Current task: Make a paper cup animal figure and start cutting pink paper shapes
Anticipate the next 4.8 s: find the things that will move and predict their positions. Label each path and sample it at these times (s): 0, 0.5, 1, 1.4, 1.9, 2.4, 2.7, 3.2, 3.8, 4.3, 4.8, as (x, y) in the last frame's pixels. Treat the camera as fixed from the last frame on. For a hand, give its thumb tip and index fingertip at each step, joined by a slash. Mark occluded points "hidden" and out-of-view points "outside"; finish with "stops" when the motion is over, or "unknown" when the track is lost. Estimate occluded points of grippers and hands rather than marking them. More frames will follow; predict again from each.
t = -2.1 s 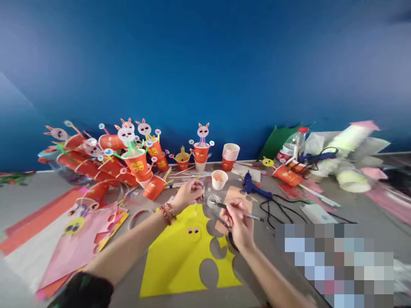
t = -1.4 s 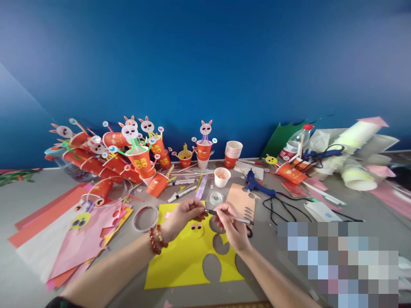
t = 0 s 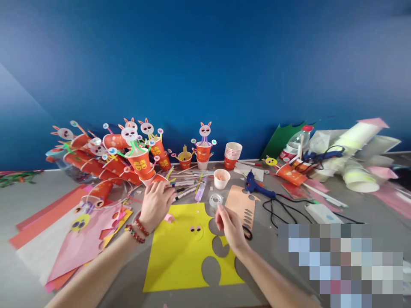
white marker with green ends: hidden hidden hidden hidden hidden hidden (215, 208) (214, 233) (219, 242) (221, 226) (222, 223)
left hand: (175, 193)/(176, 193) (173, 196)/(175, 193) (183, 237)/(179, 245) (171, 217)/(178, 214) (185, 178)/(185, 180) (184, 176)/(183, 176) (201, 207)/(201, 209) (192, 236)/(191, 238) (203, 250)/(196, 251) (181, 184)/(183, 187) (190, 177)/(192, 176)
right hand: (218, 206)/(217, 225) (221, 205)/(220, 223) (217, 205)/(218, 220) (214, 206)/(215, 217) (212, 207)/(214, 219) (212, 208)/(215, 222) (211, 219)/(208, 218) (203, 231)/(201, 236) (196, 240)/(205, 247) (205, 219)/(206, 223) (212, 216)/(214, 219)

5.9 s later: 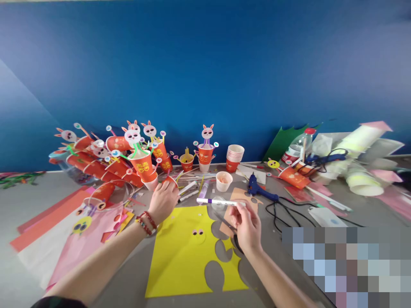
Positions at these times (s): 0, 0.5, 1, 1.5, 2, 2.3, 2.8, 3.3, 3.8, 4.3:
white marker with purple band: (220, 202) (217, 211) (232, 239) (221, 226) (218, 230) (215, 231) stops
left hand: (180, 194)/(177, 196) (204, 217)/(198, 217) (205, 241)/(195, 259) (198, 277)/(196, 274) (195, 269)/(192, 265) (194, 270)/(192, 267) (195, 271)/(192, 265) stops
right hand: (238, 202)/(234, 211) (227, 208)/(223, 211) (214, 236)/(218, 246) (204, 225)/(205, 226) (204, 231)/(206, 236) stops

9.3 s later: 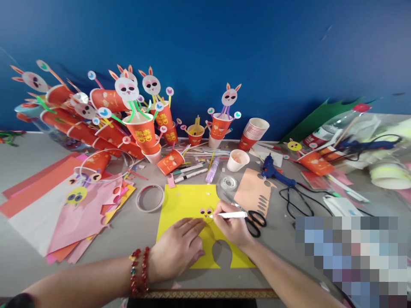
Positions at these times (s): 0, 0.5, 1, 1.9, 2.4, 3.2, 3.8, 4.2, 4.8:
white marker with purple band: (230, 215) (231, 215) (234, 214) (225, 216) (227, 215) (224, 216) (225, 216) (230, 214) (240, 236)
left hand: (204, 249)/(202, 242) (203, 249)/(200, 243) (203, 249)/(201, 243) (204, 250)/(202, 243) (203, 250)/(201, 242) (204, 249)/(201, 242) (204, 249)/(202, 241) (203, 250)/(201, 243) (201, 238)/(201, 235)
right hand: (215, 213)/(219, 221) (217, 212)/(221, 221) (220, 210)/(223, 220) (210, 215)/(211, 220) (212, 213)/(215, 220) (210, 214)/(212, 219) (210, 214)/(212, 220) (213, 211)/(216, 218) (218, 229)/(223, 236)

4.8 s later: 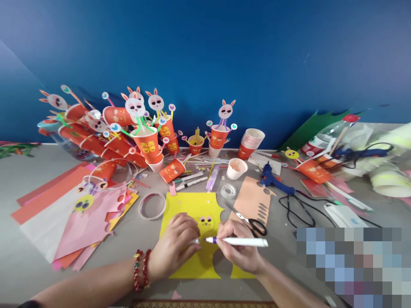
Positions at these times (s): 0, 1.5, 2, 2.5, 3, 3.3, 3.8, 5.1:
white marker with purple band: (238, 242) (254, 262) (260, 193) hidden hidden hidden hidden hidden
round yellow paper animal face: (205, 222) (205, 222) (203, 221) (205, 221) (208, 221) (198, 200) (195, 191) (195, 193)
black-handled scissors: (246, 222) (246, 222) (246, 222) (242, 219) (239, 216) (238, 216) (241, 214) (239, 181)
left hand: (200, 245)/(200, 242) (227, 259)/(214, 252) (205, 231)/(205, 211) (203, 229)/(204, 217) (203, 228)/(208, 220) (197, 206)/(195, 198) (196, 196)/(190, 190) (195, 197)/(192, 192)
right hand: (217, 235)/(222, 243) (236, 247)/(228, 256) (268, 190)/(255, 182) (238, 210)/(229, 207) (245, 222)/(236, 221) (242, 220)/(236, 214) (247, 217)/(241, 216) (229, 188)/(224, 187)

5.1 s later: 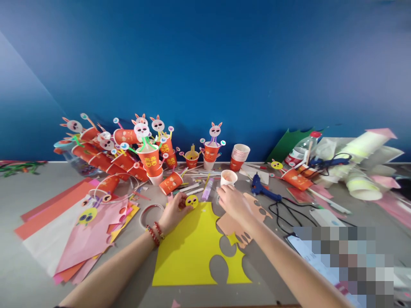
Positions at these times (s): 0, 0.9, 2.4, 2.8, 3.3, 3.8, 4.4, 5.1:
black gel pen: (192, 189) (192, 189) (192, 189) (192, 189) (192, 189) (202, 186) (232, 227) (246, 244)
black-handled scissors: (229, 188) (227, 197) stops
peach-pink paper sheet with cutouts: (243, 219) (248, 227) (209, 238) stops
left hand: (193, 206)/(189, 202) (191, 207)/(189, 203) (193, 208)/(191, 201) (195, 211)/(194, 202) (194, 209)/(191, 201) (191, 203)/(189, 190) (211, 238)/(200, 242) (202, 254)/(205, 255)
right hand: (222, 197)/(219, 196) (238, 224)/(231, 217) (247, 198)/(244, 199) (225, 192)/(222, 193) (195, 184)/(195, 177) (214, 179)/(213, 179) (211, 224)/(212, 235) (229, 239)/(228, 239)

